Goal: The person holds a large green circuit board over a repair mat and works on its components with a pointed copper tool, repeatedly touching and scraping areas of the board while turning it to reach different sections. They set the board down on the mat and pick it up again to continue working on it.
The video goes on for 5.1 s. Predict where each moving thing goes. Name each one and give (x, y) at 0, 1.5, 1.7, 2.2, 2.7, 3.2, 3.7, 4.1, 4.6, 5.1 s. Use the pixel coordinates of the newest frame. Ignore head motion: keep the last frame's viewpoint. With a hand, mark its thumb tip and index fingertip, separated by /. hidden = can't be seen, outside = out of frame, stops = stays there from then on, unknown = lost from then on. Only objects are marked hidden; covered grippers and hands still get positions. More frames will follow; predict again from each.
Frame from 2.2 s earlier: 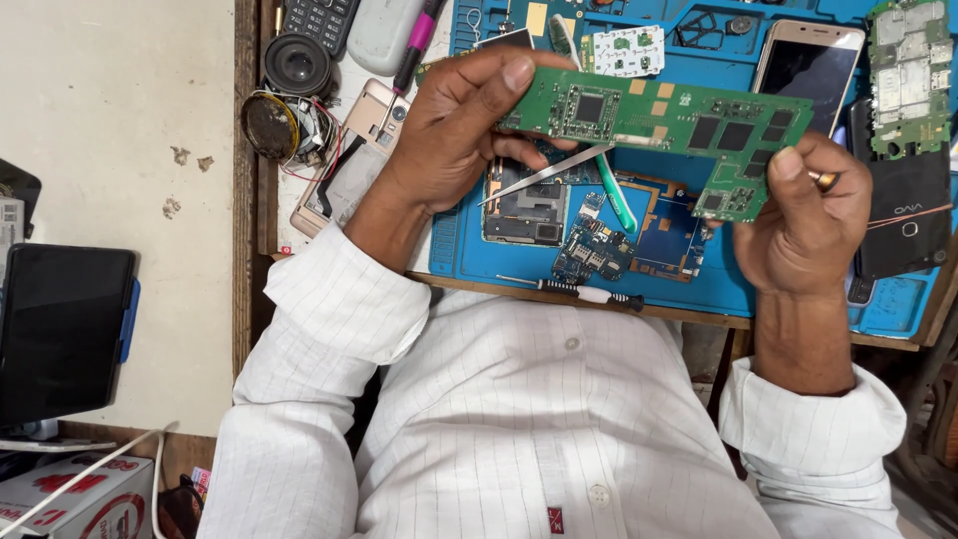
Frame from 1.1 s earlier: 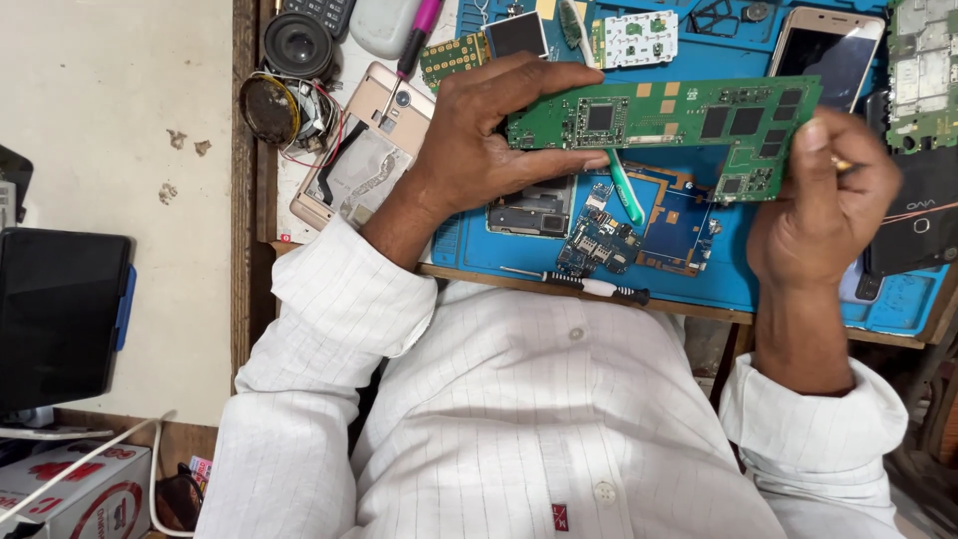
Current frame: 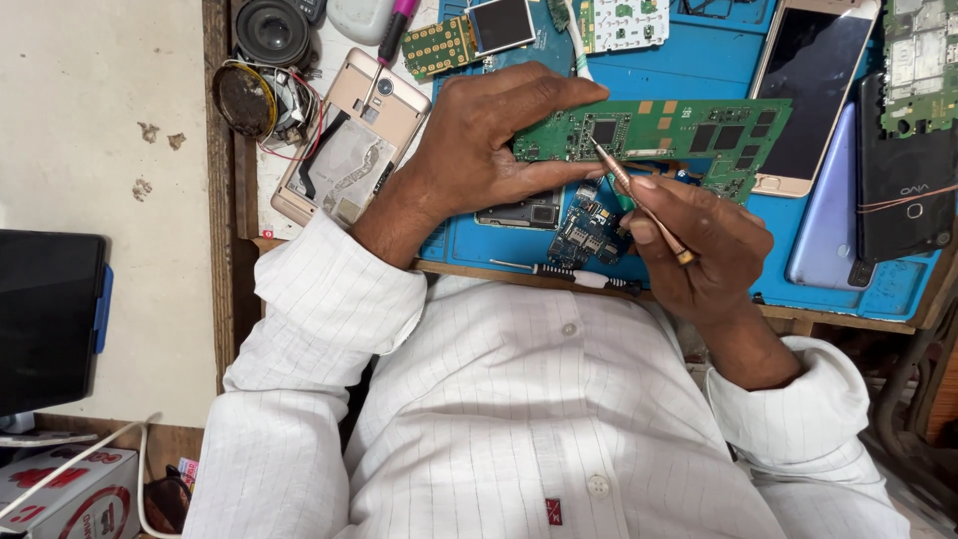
large green circuit board: (653, 132) (655, 149) (656, 150) (655, 148) (653, 161) (653, 160) (653, 181) (651, 185) (653, 156) (655, 171)
pointed copper tool: (641, 199) (651, 200) (647, 198) (652, 195) (660, 195) (648, 185) (663, 186) (674, 173) (661, 162) (674, 170)
left hand: (597, 176)/(601, 90) (606, 187)/(608, 114) (606, 189)/(611, 116) (606, 187)/(613, 114) (602, 199)/(620, 124) (603, 201)/(614, 123) (605, 209)/(621, 139) (602, 213)/(620, 144) (606, 195)/(616, 120) (606, 207)/(622, 131)
right hand: (638, 217)/(643, 187) (636, 210)/(648, 194) (633, 213)/(642, 194) (639, 211)/(647, 189) (647, 210)/(654, 191) (648, 200)/(637, 191) (651, 197)/(659, 187) (665, 181)/(673, 173) (650, 169)/(657, 158) (673, 169)/(674, 156)

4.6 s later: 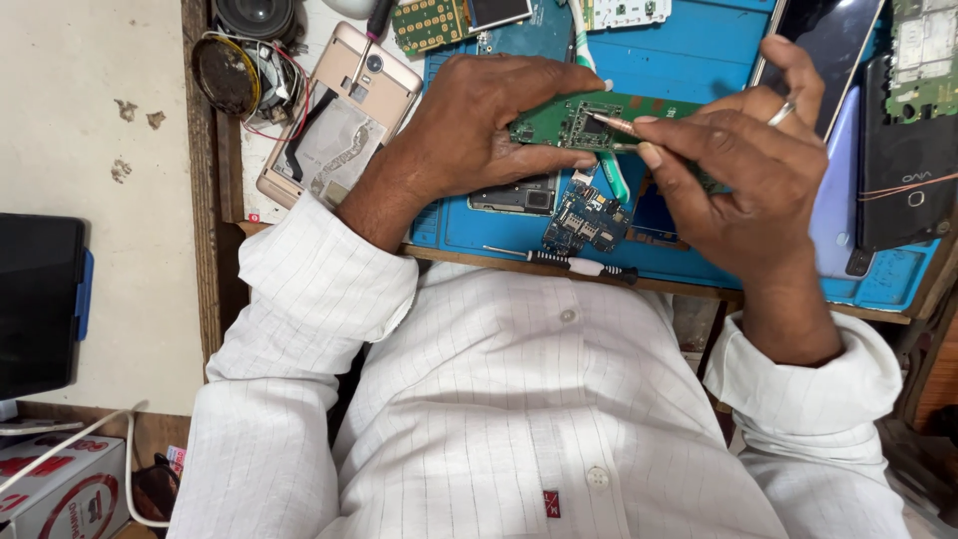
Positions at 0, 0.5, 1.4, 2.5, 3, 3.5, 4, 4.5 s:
large green circuit board: (644, 126) (646, 143) (656, 109) (704, 119) (668, 102) (666, 73) (680, 106) (679, 122)
pointed copper tool: (653, 133) (667, 142) (779, 70) (639, 214) (639, 214) (620, 218) (724, 212) (661, 185)
left hand: (590, 172)/(600, 84) (590, 187)/(608, 98) (591, 153)/(603, 57) (597, 166)/(604, 30) (590, 146)/(601, 60) (580, 118)/(585, 34) (588, 144)/(602, 71) (594, 160)/(608, 88)
right hand: (639, 142)/(648, 129) (666, 141)/(668, 126) (748, 111)/(790, 58) (809, 119)/(843, 92) (743, 161)/(767, 143) (629, 237)/(622, 217) (706, 240)/(718, 221) (654, 217)/(668, 199)

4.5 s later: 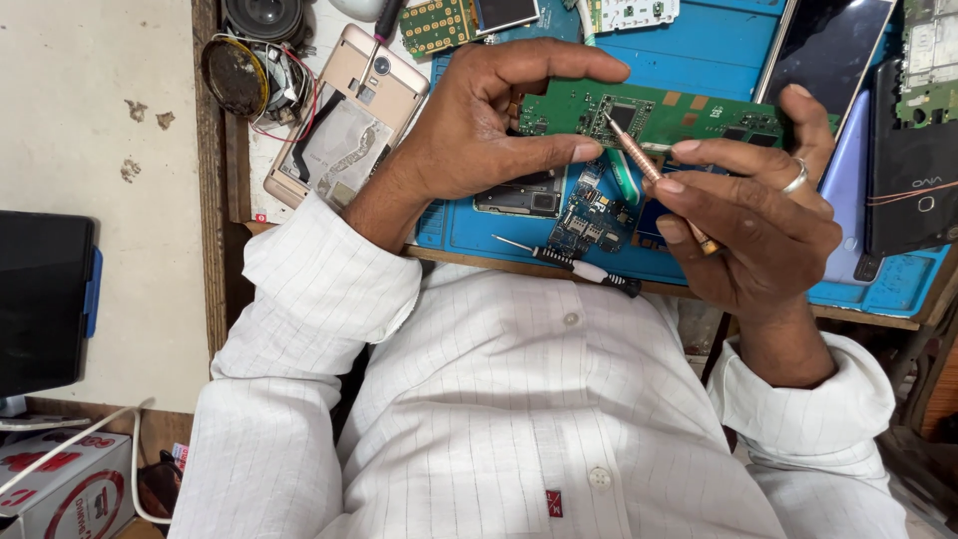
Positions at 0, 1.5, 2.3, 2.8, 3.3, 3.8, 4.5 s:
right hand: (653, 216)/(667, 198) (670, 217)/(676, 197) (672, 214)/(676, 190) (668, 219)/(674, 195) (667, 212)/(673, 192) (670, 214)/(676, 190) (677, 216)/(681, 195)

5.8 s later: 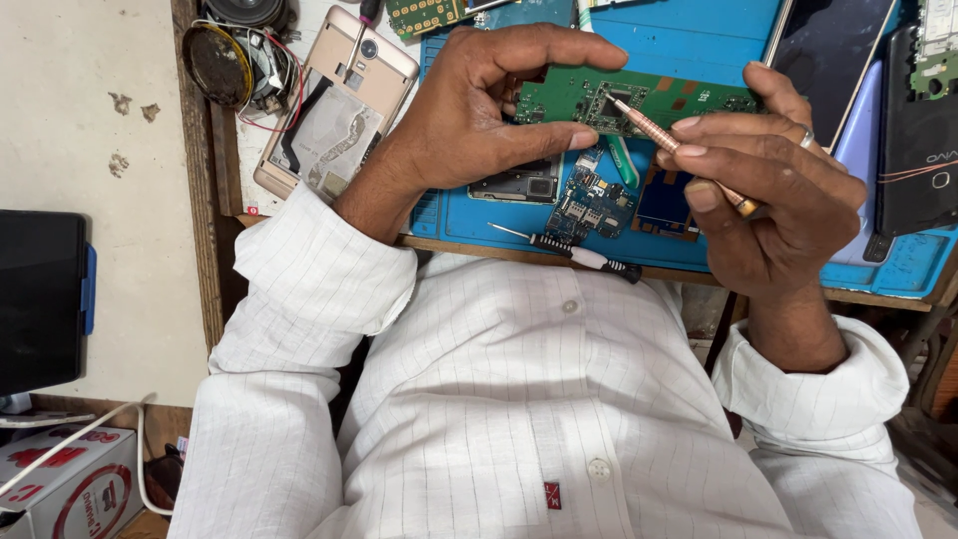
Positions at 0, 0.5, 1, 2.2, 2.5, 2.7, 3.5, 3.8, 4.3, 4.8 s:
large green circuit board: (666, 103) (452, 10) hidden (653, 101) (658, 103) (658, 110) (660, 125) (662, 112) (662, 116) (656, 117)
pointed copper tool: (678, 151) (754, 138) (755, 108) (759, 102) (837, 119) (844, 117) (860, 129) (923, 47) (703, 202) (673, 173)
left hand: (590, 143)/(605, 74) (522, 13)/outside unknown
right hand: (688, 189)/(688, 164) (756, 157)/(752, 138) (765, 107)/(753, 107) (765, 115)/(758, 120) (791, 98)/(779, 129) (795, 99)/(784, 130) (809, 109)/(790, 132) (882, 82)/(841, 87) (703, 234)/(695, 181) (658, 190)/(670, 161)

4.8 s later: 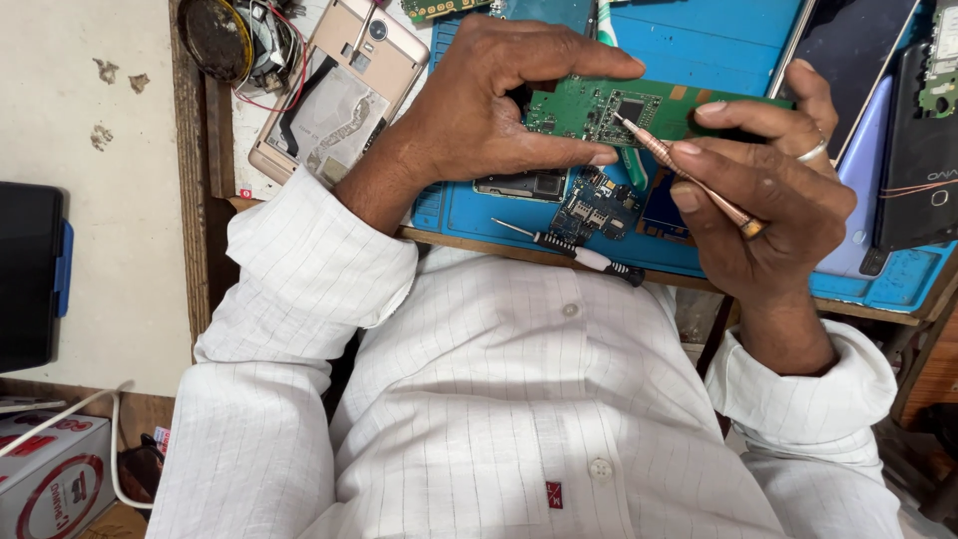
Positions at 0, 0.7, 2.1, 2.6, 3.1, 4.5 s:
large green circuit board: (674, 117) (663, 134) (665, 142) (664, 141) (664, 140) (689, 78)
pointed copper tool: (687, 174) (703, 165) (728, 157) (727, 155) (721, 157) hidden
left hand: (606, 166)/(632, 73) (603, 182)/(632, 93) (602, 191)/(631, 103) (607, 193)/(636, 101) (602, 188)/(632, 100) (600, 139)/(604, 42)
right hand: (671, 190)/(684, 162) (694, 170)/(694, 150) (729, 155)/(711, 140) (724, 155)/(706, 140) (717, 150)/(701, 141) (892, 69)/(862, 50)

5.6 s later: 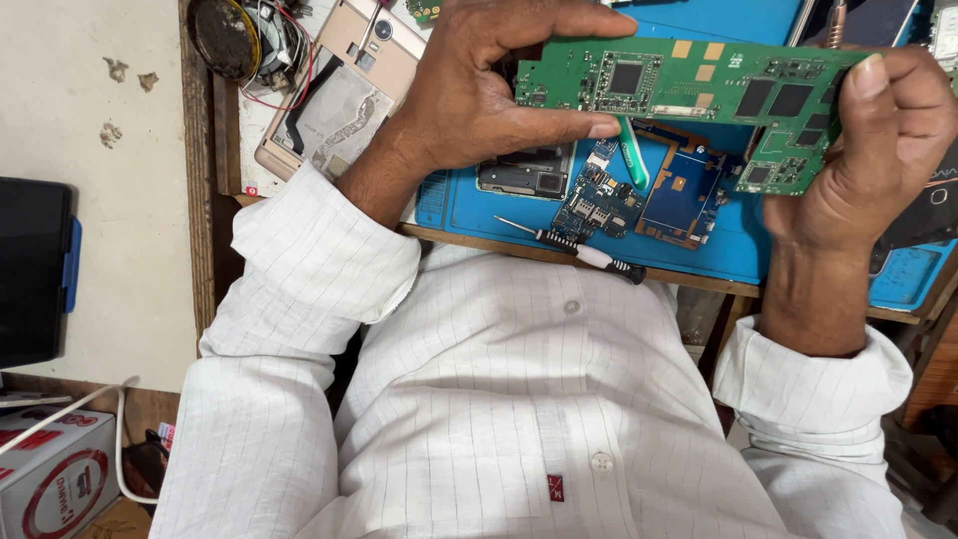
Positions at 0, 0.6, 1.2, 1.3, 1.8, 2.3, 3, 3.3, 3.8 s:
pointed copper tool: (838, 27) (853, 29) (852, 30) (853, 28) (861, 27) (863, 26) (850, 25) (895, 78) (796, 188)
right hand: (866, 70)/(830, 110) (880, 74)/(835, 97) (877, 74)/(831, 95) (881, 77)/(833, 96) (886, 76)/(838, 95) (890, 77)/(842, 95) (889, 60)/(839, 94) (918, 59)/(929, 38) (756, 173)/(787, 139)

